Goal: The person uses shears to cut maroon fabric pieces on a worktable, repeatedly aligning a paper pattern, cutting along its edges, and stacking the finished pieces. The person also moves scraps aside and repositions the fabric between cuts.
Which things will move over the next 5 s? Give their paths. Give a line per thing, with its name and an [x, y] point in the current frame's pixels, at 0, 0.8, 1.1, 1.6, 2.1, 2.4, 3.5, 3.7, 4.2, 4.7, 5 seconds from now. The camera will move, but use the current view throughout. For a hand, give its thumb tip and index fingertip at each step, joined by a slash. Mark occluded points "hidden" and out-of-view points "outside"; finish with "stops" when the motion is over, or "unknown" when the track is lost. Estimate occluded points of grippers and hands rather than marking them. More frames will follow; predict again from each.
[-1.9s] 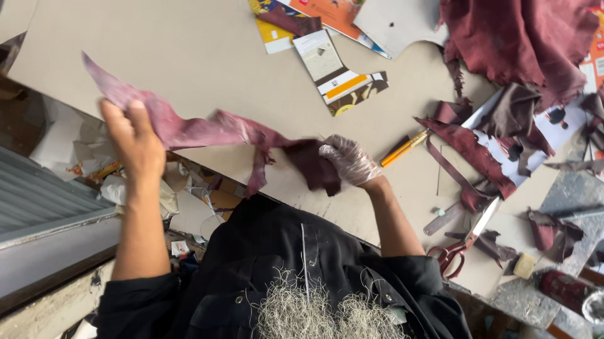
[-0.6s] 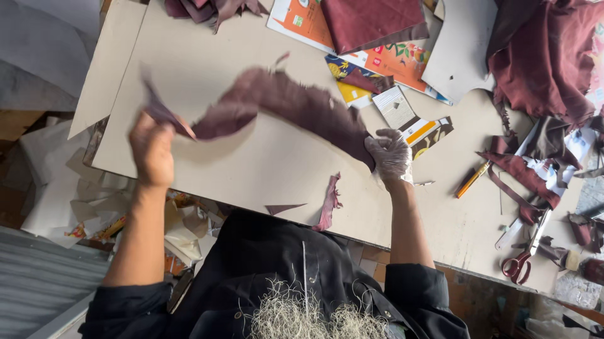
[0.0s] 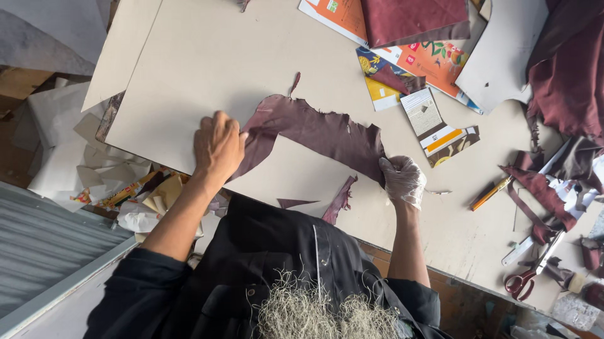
long curved maroon leather strip: [297, 121] [329, 138] [327, 135] [297, 131] [297, 131] [297, 131] [297, 131] [297, 131] [297, 131] [290, 124] [287, 143]
L-shaped cardboard pattern: [436, 134] [436, 134] [446, 134] [430, 161] [433, 158] [435, 170] [297, 136] [299, 132] [452, 118] [465, 113] [465, 113]
left hand: [248, 131]/[232, 125] [307, 166]/[312, 123] [326, 191]/[324, 143] [278, 161]/[257, 127] [207, 142]/[205, 135] [175, 142]/[172, 136] [260, 154]/[251, 135] [262, 145]/[254, 126] [230, 142]/[214, 125] [236, 135]/[224, 142] [284, 146]/[271, 134]
right hand: [381, 160]/[389, 163] [405, 184]/[413, 188] [422, 157]/[451, 142] [422, 157]/[447, 141] [417, 173]/[453, 157] [428, 176]/[452, 170] [336, 145]/[346, 142] [333, 147]/[345, 145] [446, 167]/[455, 169] [348, 165]/[353, 172] [323, 148]/[327, 136]

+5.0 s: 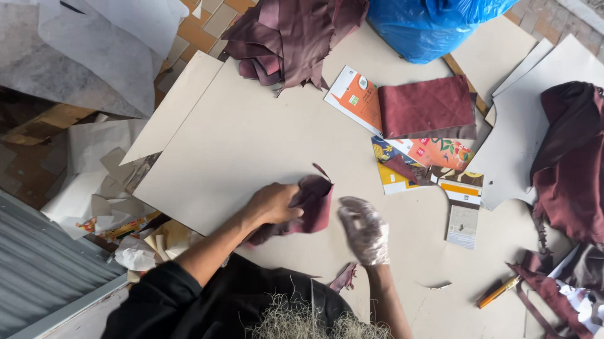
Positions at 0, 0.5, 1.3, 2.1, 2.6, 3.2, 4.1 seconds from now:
long curved maroon leather strip: [307, 205] outside hidden hidden hidden hidden hidden
bunch of maroon leather pieces: [297, 33] [297, 33] outside outside [289, 126] [274, 123] [274, 123]
square maroon leather piece: hidden hidden hidden hidden outside outside [309, 148]
left hand: [303, 208]/[292, 196] outside outside outside [271, 112]/[268, 89] outside outside
right hand: [339, 213]/[343, 202] [361, 212]/[365, 205] [359, 210]/[363, 202] [360, 211]/[363, 203] [365, 202]/[370, 198] [363, 202]/[366, 198] [363, 197]/[367, 192]

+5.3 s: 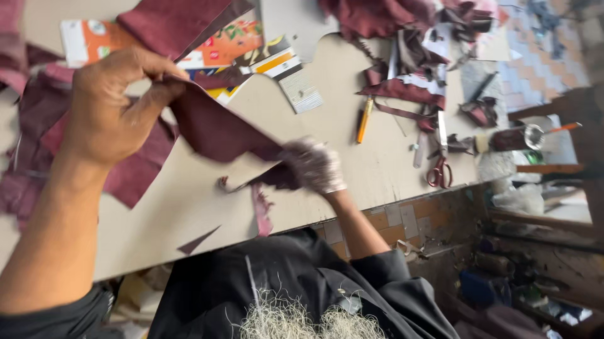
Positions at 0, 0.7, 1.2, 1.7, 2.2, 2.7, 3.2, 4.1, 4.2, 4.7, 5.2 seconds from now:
L-shaped cardboard pattern: [286, 73] [286, 73] [286, 73] [245, 178] [221, 203] [221, 194] [233, 190] [239, 198] [235, 199] [245, 202] [246, 202]
wide dark maroon leather piece: [222, 132] [239, 164] [240, 168] [233, 178] [243, 154] [242, 155] [239, 156] [240, 158] [239, 156] [252, 154] [220, 143]
small jagged maroon scrap: [261, 209] [264, 220] [183, 274] hidden hidden hidden hidden hidden hidden hidden hidden
thin silver marking pen: hidden [402, 170] [402, 170] [402, 170] [402, 170] [402, 170] [411, 164] [421, 158] [420, 156] [342, 159] [245, 163]
left hand: [184, 97]/[180, 89] [237, 219]/[238, 209] [200, 263]/[191, 262] [208, 156]/[186, 134] [219, 213]/[211, 200] [219, 217]/[212, 208] [210, 219]/[207, 211] [246, 200]/[235, 184] [246, 201]/[235, 185] [248, 206]/[245, 184] [259, 201]/[248, 184]
right hand: [283, 164]/[278, 157] [308, 204]/[307, 173] [285, 120]/[317, 103] [309, 160]/[308, 166] [290, 188]/[283, 187] [286, 196]/[288, 173] [296, 193]/[302, 175] [417, 157]/[426, 157] [414, 156]/[423, 158] [350, 140]/[355, 135] [251, 156]/[250, 145]

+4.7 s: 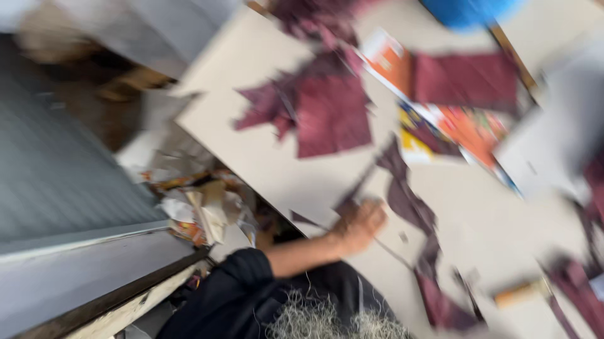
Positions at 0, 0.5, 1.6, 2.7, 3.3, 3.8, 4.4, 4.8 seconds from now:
L-shaped cardboard pattern: [392, 221] [391, 220] [389, 230] [389, 230] [381, 221] [405, 237] [492, 177] [492, 177]
wide dark maroon leather piece: [406, 198] [395, 171] [391, 182] [400, 204] [400, 200] [418, 214] [418, 214] [386, 214]
thin silver marking pen: [475, 271] [405, 199] [396, 183] [428, 233] [419, 266] [492, 285] stops
left hand: [369, 226]/[384, 211] [382, 231]/[385, 213] [364, 231]/[383, 218] [362, 239]/[397, 230] [360, 228]/[405, 233] [375, 245]/[402, 220] [425, 241]/[421, 240] [401, 258]/[401, 258]
right hand: [483, 265]/[490, 266] [405, 198]/[410, 191] [396, 187]/[393, 185] [427, 236]/[423, 234] [416, 263]/[415, 265] outside outside outside

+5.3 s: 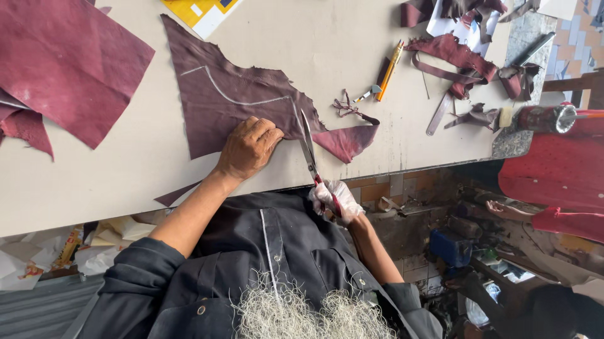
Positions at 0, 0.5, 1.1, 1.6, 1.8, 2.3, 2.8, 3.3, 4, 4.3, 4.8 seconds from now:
red-handled shears: [313, 169] [311, 163] [345, 162] [316, 149] [311, 150] [285, 150] [267, 153] [250, 149] [249, 137] [264, 99] [271, 84]
wide dark maroon leather piece: [236, 108] [232, 105] [229, 117] [221, 115] [221, 120] [223, 120] [224, 107] [232, 109] [229, 116] stops
maroon offcut with stringy tail: hidden hidden [338, 159] [304, 145] stops
left hand: [280, 137]/[279, 134] [277, 138]/[275, 137] [271, 171]/[262, 165] [271, 163]/[269, 162] [271, 163]/[268, 163] [273, 166]/[270, 163] [227, 161]/[231, 150] [204, 148]/[213, 136] [210, 152]/[208, 130] [214, 159]/[212, 131] [216, 160]/[216, 131]
right hand: [319, 193]/[321, 202] [307, 178]/[312, 188] [346, 184]/[350, 191] [340, 163]/[342, 162] [331, 168]/[352, 166] [301, 172]/[329, 163] [277, 167]/[289, 178] [253, 161]/[259, 181] [274, 141]/[273, 157] [303, 111]/[300, 113] [309, 95]/[316, 99]

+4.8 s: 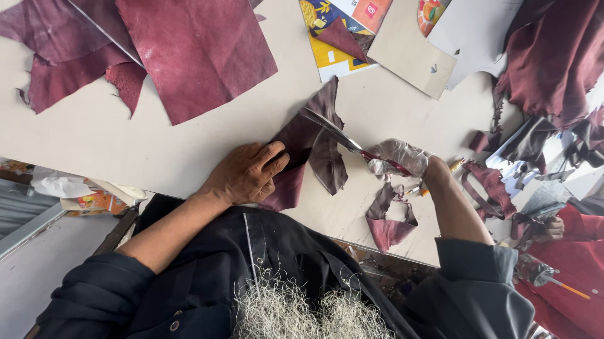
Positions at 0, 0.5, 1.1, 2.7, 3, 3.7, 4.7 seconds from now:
red-handled shears: [354, 147] [355, 152] [374, 153] [481, 137] [521, 185] stops
wide dark maroon leather piece: [294, 146] [295, 149] [290, 171] outside stops
curved dark maroon offcut: hidden [328, 151] [328, 151] [464, 115] [556, 176] [556, 176] hidden
notched dark maroon leather strip: hidden hidden hidden hidden outside [299, 147] [314, 153]
left hand: [269, 179]/[285, 157] [274, 179]/[288, 159] [298, 148]/[294, 132] unknown
right hand: [368, 164]/[371, 169] [360, 179]/[384, 175] [360, 172]/[381, 174] [448, 131]/[460, 129] [449, 97]/[408, 58] [354, 145]/[373, 127] [419, 68]/[464, 66]

